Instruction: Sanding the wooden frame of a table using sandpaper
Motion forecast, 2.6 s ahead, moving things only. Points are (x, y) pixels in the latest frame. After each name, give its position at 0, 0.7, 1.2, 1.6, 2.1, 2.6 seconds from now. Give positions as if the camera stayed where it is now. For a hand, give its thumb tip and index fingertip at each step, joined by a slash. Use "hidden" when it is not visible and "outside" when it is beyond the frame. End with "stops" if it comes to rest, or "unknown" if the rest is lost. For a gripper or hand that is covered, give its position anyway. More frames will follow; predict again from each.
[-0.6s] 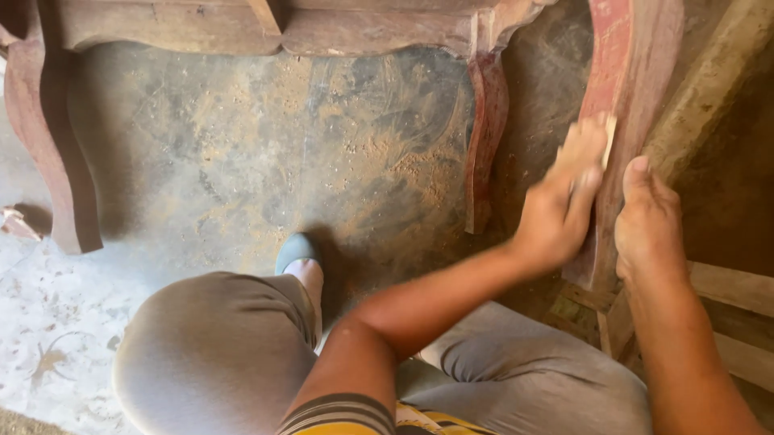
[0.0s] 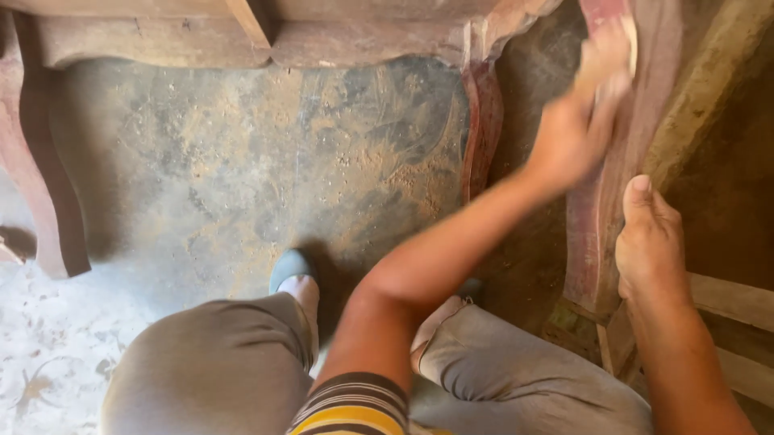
piece of sandpaper: (626, 43) (630, 15) (617, 49) (594, 260) (591, 221) (605, 279)
left hand: (620, 84)/(611, 30) (648, 40)/(662, 7) (599, 70)/(626, 48) (566, 285)/(622, 273) (555, 241)/(617, 228) (603, 302)/(618, 289)
right hand: (643, 182)/(616, 179) (702, 195)/(630, 160) (706, 207)/(643, 175) (709, 209)/(658, 176) (700, 222)/(655, 190) (675, 201)/(645, 185)

